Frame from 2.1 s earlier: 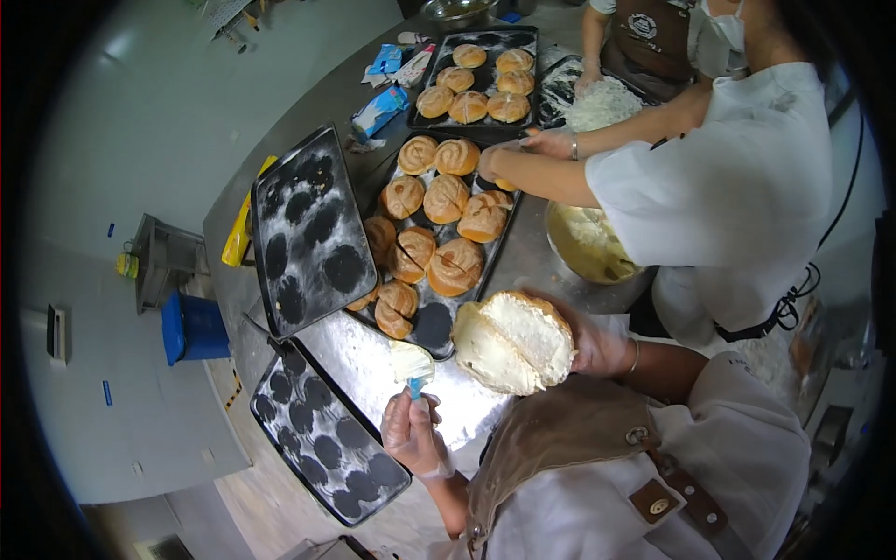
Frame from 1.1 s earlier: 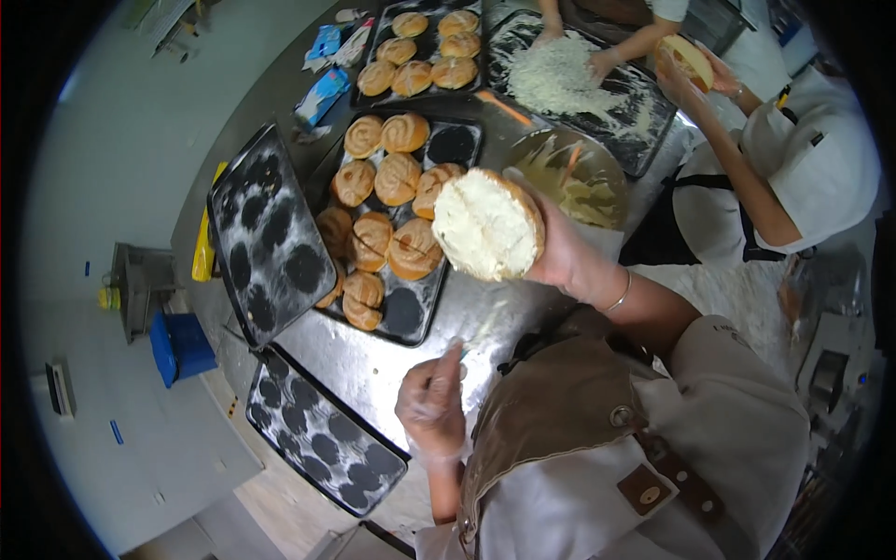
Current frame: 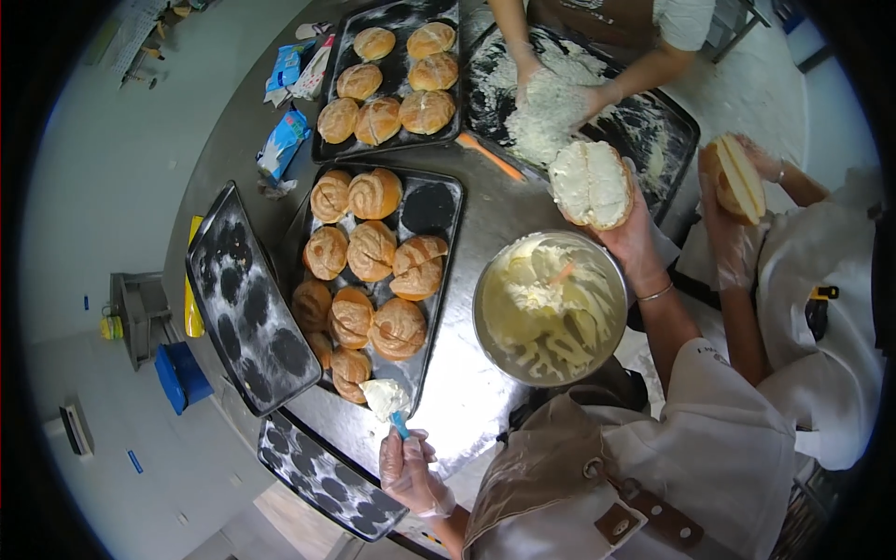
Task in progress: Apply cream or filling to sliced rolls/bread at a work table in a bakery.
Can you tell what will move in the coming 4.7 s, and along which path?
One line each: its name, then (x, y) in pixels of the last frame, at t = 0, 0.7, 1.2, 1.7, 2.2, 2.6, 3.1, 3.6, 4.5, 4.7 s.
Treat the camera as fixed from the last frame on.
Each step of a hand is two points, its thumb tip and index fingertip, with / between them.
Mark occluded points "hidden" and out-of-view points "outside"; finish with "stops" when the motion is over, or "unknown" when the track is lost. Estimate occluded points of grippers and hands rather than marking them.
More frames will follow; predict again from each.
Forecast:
blue spatula: (395, 414) (408, 466) (406, 472) (405, 466) (409, 464) (414, 456) (423, 454) (411, 461) (350, 379) (347, 376)
sliced bread roll: (591, 185) (630, 206) (635, 205) (634, 203) (640, 206) (651, 244) (627, 197) (638, 192) stops
sliced bread roll: (398, 329) (398, 329) (398, 329) (398, 329) (398, 329) (398, 329) (398, 329) (398, 329) (395, 349) (395, 357)
left hand: (410, 443)/(402, 427) (426, 493)/(408, 475) (424, 500)/(415, 482) (422, 497)/(412, 476) (425, 494)/(418, 474) (429, 485)/(422, 466) (436, 484)/(428, 465) (428, 489)/(419, 471) (363, 390)/(370, 389) (364, 388)/(370, 385)
right hand: (628, 169)/(592, 156) (672, 210)/(644, 189) (682, 212)/(652, 191) (678, 212)/(648, 189) (683, 215)/(653, 193) (691, 250)/(664, 233) (661, 182)/(634, 179) (679, 197)/(678, 193) (384, 334)/(392, 324) (383, 363)/(390, 348)

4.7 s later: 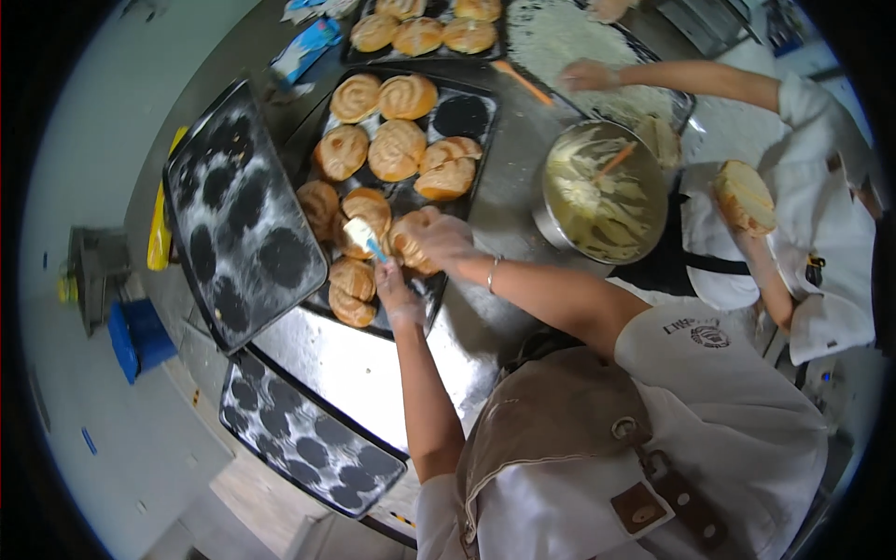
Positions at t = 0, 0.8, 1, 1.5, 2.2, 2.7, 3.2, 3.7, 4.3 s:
blue spatula: (370, 242) (498, 340) (585, 291) (613, 289) (651, 286) (583, 340) (618, 352) (579, 287) (629, 308)
sliced bread roll: (419, 239) (639, 311) (689, 326) (714, 321) (680, 280) (630, 298) (614, 281) (613, 304) (636, 295)
left hand: (392, 260)/(397, 258) (513, 386)/(514, 372) (551, 346)/(557, 317) (645, 223)/(642, 219) (584, 323)/(633, 296) (513, 370)/(545, 352) (546, 386)/(573, 376) (511, 342)/(544, 317) (552, 340)/(598, 314)
right hand: (412, 237)/(422, 223) (686, 284)/(641, 264) (734, 285)/(676, 279) (741, 304)/(716, 279) (730, 256)/(697, 233) (701, 262)/(657, 246) (690, 249)/(640, 237) (677, 271)/(631, 256) (677, 287)/(656, 235)

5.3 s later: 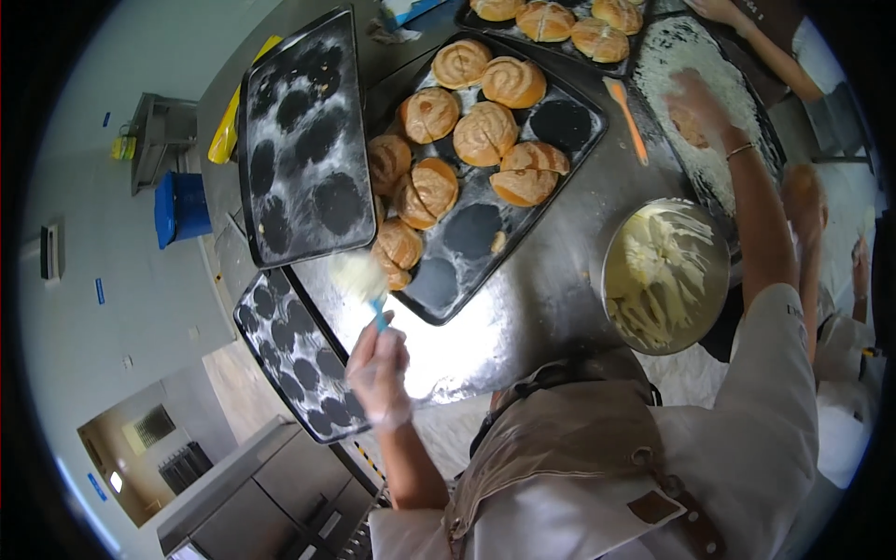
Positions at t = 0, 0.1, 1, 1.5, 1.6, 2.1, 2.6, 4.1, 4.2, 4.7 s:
blue spatula: (372, 295) (411, 237) (350, 365) (423, 434) (423, 438) (442, 461) (436, 464) (466, 465) (411, 419) (537, 469)
sliced bread roll: (689, 120) (690, 125) (699, 251) hidden hidden hidden hidden hidden hidden hidden
sliced bread roll: (529, 174) (529, 174) (480, 311) (514, 365) (496, 392) (500, 396) (506, 431) (508, 449) (523, 444) (593, 368)
left hand: (388, 330)/(388, 315) (438, 275)/(444, 269) (403, 382)/(411, 363) (397, 459)/(391, 446) (389, 465)/(394, 452) (393, 482)/(405, 466) (400, 475)/(410, 464) (415, 478)/(431, 460) (370, 451)/(380, 432) (456, 492)/(485, 476)
right hand: (671, 95)/(674, 84) (610, 96)/(605, 85) (498, 272)/(458, 266) (559, 360)/(496, 357) (548, 388)/(480, 388) (548, 391)/(486, 383) (544, 434)/(499, 403) (567, 426)/(505, 403) (577, 419)/(514, 407) (662, 346)/(608, 313)

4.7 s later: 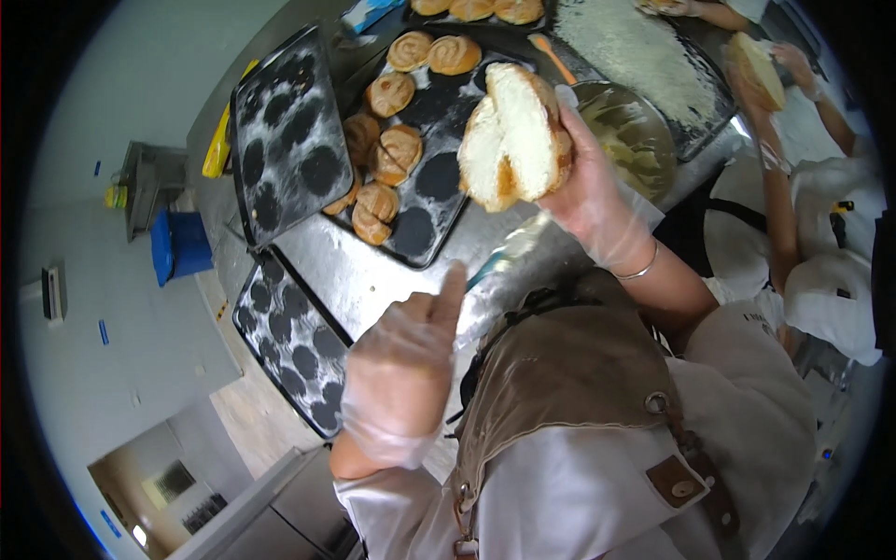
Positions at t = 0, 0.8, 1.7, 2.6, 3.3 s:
blue spatula: (501, 256) (380, 239) (355, 246) (363, 228) (624, 155)
sliced bread roll: (514, 137) (615, 22) (540, 64) hidden hidden
sliced bread roll: (374, 213) (374, 213) (372, 237) (465, 205) (659, 253)
left hand: (423, 314)/(444, 267) (391, 277)/(380, 257) (365, 248)/(363, 243) (402, 242)/(419, 208) (596, 187)/(595, 186)
right hand: (561, 102)/(508, 96) (607, 30)/(617, 8) (364, 226)/(364, 209) (510, 182)/(479, 166) (708, 225)/(657, 205)

